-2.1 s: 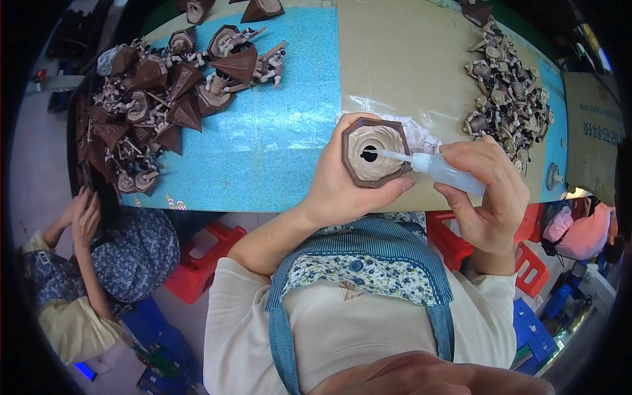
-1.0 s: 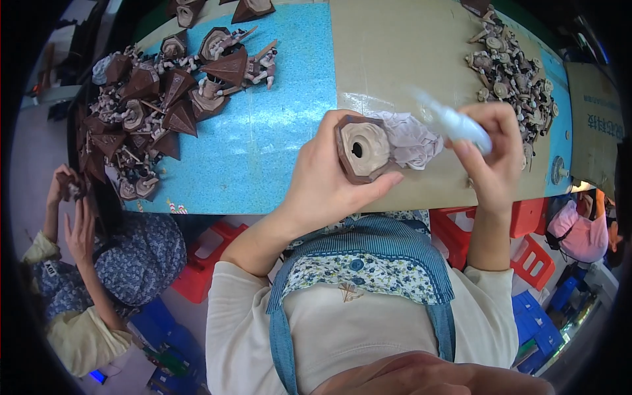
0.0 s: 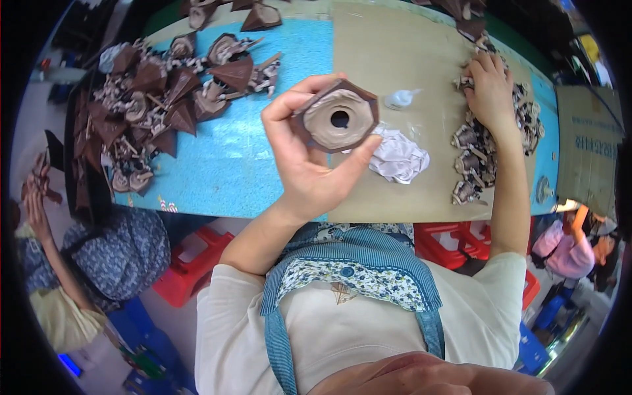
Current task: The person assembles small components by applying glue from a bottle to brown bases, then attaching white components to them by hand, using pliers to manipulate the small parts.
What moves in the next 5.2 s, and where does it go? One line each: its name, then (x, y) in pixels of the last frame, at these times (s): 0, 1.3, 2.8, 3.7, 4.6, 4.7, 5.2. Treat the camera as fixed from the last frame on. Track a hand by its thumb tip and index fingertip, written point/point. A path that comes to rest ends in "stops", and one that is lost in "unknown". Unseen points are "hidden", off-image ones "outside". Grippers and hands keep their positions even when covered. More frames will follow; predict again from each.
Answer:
small translucent glue bottle: (399, 99) (399, 99) (399, 99) (407, 111) (431, 176) (429, 182) (422, 189)
brown faceted cone base: (338, 118) (393, 171) (167, 87) (190, 77) stops
brown faceted cone base: hidden hidden hidden outside (356, 162) (359, 165) (361, 168)
left hand: (374, 143)/(307, 91) (412, 203)/(394, 138) (179, 81)/(151, 55) outside (381, 198)/(362, 134) (385, 202)/(366, 137) (388, 206)/(372, 144)
right hand: (476, 88)/(470, 69) (411, 200)/(411, 181) (407, 139)/(418, 86) (401, 119)/(404, 103) (424, 187)/(436, 161) (420, 192)/(432, 166) (419, 200)/(425, 173)

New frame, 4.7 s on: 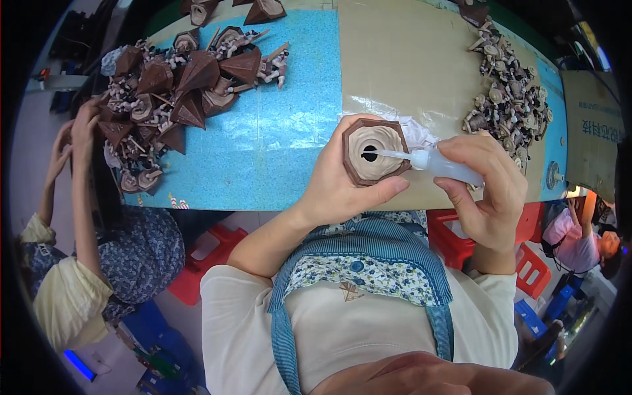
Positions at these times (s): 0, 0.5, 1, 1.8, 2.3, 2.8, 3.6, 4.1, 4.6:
small translucent glue bottle: (446, 166) (440, 172) (454, 125) (417, 86) stops
brown faceted cone base: (375, 152) (377, 156) (362, 152) (354, 128) (368, 131) (379, 140) (393, 151) (405, 156) (407, 172)
small painted figurine: hidden hidden hidden (475, 122) (477, 112) (440, 156) (457, 146) (421, 174) (427, 176)
left hand: (402, 188)/(381, 124) (406, 192)/(387, 131) (393, 178)/(369, 132) (385, 150)/(356, 97) (408, 150)/(341, 107) (407, 183)/(379, 109) (423, 183)/(397, 123) (428, 176)/(403, 128) (426, 193)/(413, 144)
right hand: (438, 177)/(449, 149) (437, 185)/(442, 157) (447, 139)/(456, 109) (490, 125)/(482, 93) (480, 122)/(480, 104) (452, 145)/(425, 133) (447, 153)/(462, 122) (412, 184)/(414, 154) (419, 187)/(421, 166)

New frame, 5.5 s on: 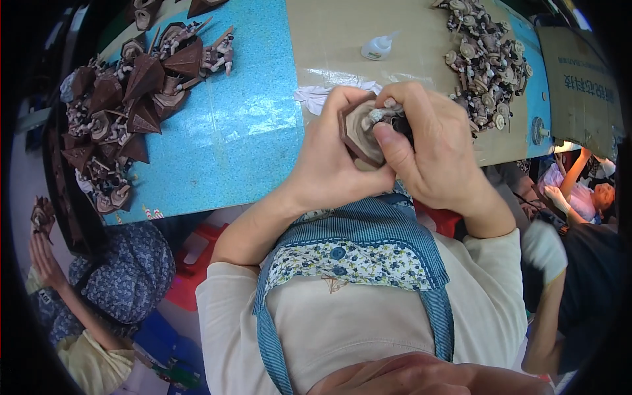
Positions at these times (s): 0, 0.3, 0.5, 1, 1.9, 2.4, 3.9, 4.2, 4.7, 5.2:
small translucent glue bottle: (377, 46) (377, 46) (377, 46) (377, 46) (378, 57) (390, 58) (433, 130) (430, 127) (433, 111) (369, 53)
brown faceted cone base: (362, 130) (362, 116) (352, 125) (335, 148) (113, 59) stops
brown faceted cone base: hidden hidden hidden hidden hidden outside (348, 129) (345, 127) (340, 123) (306, 98)
small painted figurine: (387, 118) (390, 103) (375, 112) (351, 129) (140, 44) stops
left hand: (401, 169)/(372, 102) (396, 137)/(355, 82) (387, 157)/(354, 90) (332, 194)/(354, 112) outside outside (368, 180)/(359, 102) unknown
right hand: (378, 132)/(386, 101) (375, 112)/(389, 95) (371, 126)/(364, 99) (408, 132)/(375, 111) (373, 71)/(375, 49) (384, 66)/(388, 45) (421, 145)/(435, 116) (420, 139)/(434, 114) (419, 128)/(432, 97) (369, 67)/(368, 39)

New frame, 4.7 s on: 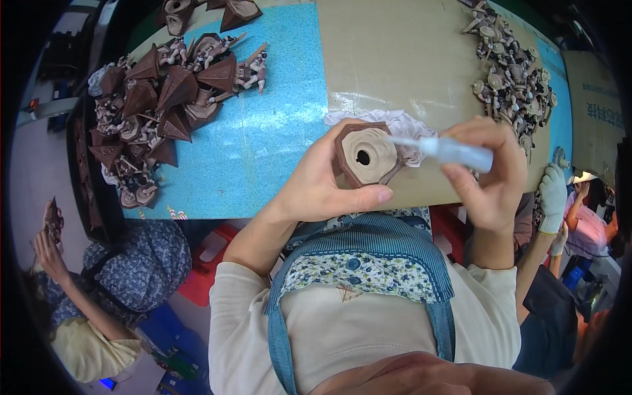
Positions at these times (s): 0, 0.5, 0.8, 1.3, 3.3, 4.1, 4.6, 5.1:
small translucent glue bottle: (456, 153) (401, 80) (404, 81) (404, 81) (404, 81) (404, 81) (404, 81) (405, 86)
brown faceted cone base: (368, 154) (326, 129) (313, 135) (370, 132) (404, 161) (394, 172) (315, 122) (189, 38)
small painted figurine: hidden hidden hidden (473, 138) (423, 178) (410, 171) (344, 98) (311, 67)
left hand: (389, 201)/(383, 133) (357, 157)/(325, 92) (366, 152)/(305, 114) (412, 164)/(346, 115) (417, 181)/(398, 133) (416, 215)/(411, 156) (329, 150)/(309, 84) (196, 35)/(184, 16)
right hand: (442, 165)/(457, 138) (400, 94)/(401, 66) (486, 137)/(483, 112) (479, 150)/(473, 124) (410, 193)/(411, 169) (431, 185)/(413, 154) (456, 124)/(472, 73) (401, 101)/(400, 75)

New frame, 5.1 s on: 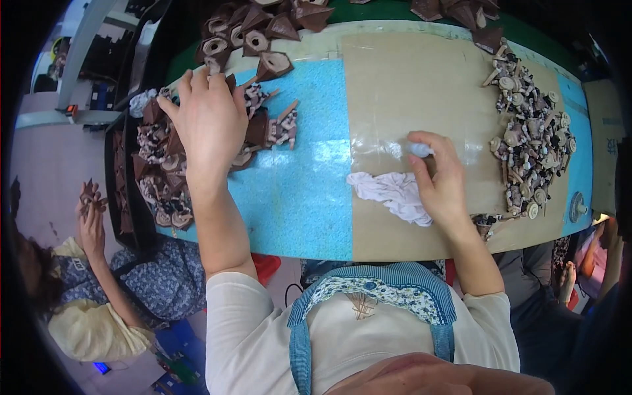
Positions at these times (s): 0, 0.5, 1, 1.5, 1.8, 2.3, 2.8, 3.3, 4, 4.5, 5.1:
small translucent glue bottle: (420, 149) (419, 150) (464, 149) (460, 216) (455, 247) (437, 261) (458, 236) (434, 149) (427, 152) stops
brown faceted cone base: (225, 87) (260, 69) (297, 53) (297, 53) (297, 53) (297, 53) (297, 53) (297, 53) hidden hidden hidden
brown faceted cone base: hidden outside (364, 117) (369, 204) (382, 224) (381, 222) (380, 219) (351, 205) (375, 225) (384, 217) (368, 229)
small painted figurine: (334, 129) (308, 101) (285, 78) stops
small painted figurine: hidden hidden hidden hidden hidden hidden hidden (490, 214) (483, 209) (447, 227) (427, 235)
left hand: (231, 90)/(219, 70) (319, 28)/(332, 14) (344, 93)/(368, 94) (352, 177)/(386, 178) (397, 256)/(395, 198) unknown
right hand: (417, 161)/(417, 138) (416, 162)/(415, 141) (452, 155)/(460, 119) (449, 221)/(457, 190) (445, 252)/(459, 227) (439, 258)/(442, 244) (451, 235)/(466, 207) (430, 157)/(433, 132) (481, 216)/(487, 197) (466, 220)/(449, 203) (433, 247)/(443, 218)

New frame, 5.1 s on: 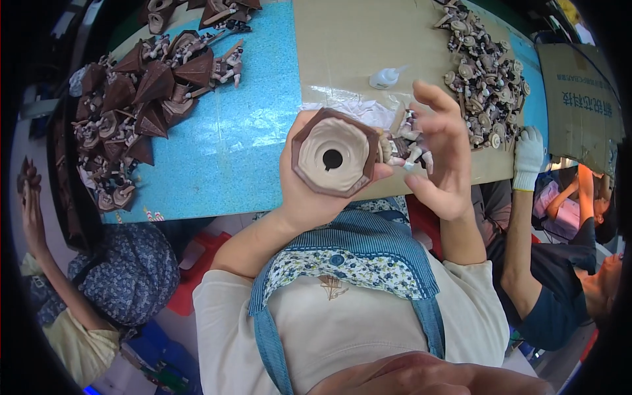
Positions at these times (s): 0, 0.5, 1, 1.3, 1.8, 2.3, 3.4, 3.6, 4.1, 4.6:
brown faceted cone base: (334, 153) (359, 143) (373, 146) (378, 160) (365, 157) (366, 163) (364, 153) (362, 145) (352, 144) (295, 114)
small painted figurine: (405, 146) (431, 145) (396, 162) (396, 169) (386, 144) (390, 158) (388, 140) (388, 136) (378, 131) (321, 98)
left hand: (387, 178)/(354, 127) (393, 183)/(368, 117) (397, 171)/(374, 119) (394, 176)/(377, 130) (391, 200)/(383, 126) (393, 195)/(379, 137) (397, 185)/(373, 129) (400, 172)/(363, 117) (381, 168)/(347, 111) (316, 148)/(295, 84)
right hand: (409, 167)/(418, 127) (422, 156)/(429, 111) (393, 172)/(392, 133) (392, 179)/(388, 145) (421, 172)/(389, 128) (395, 176)/(384, 131) (381, 156)/(385, 129) (379, 145)/(388, 125) (374, 139)/(383, 115) (407, 128)/(423, 79)

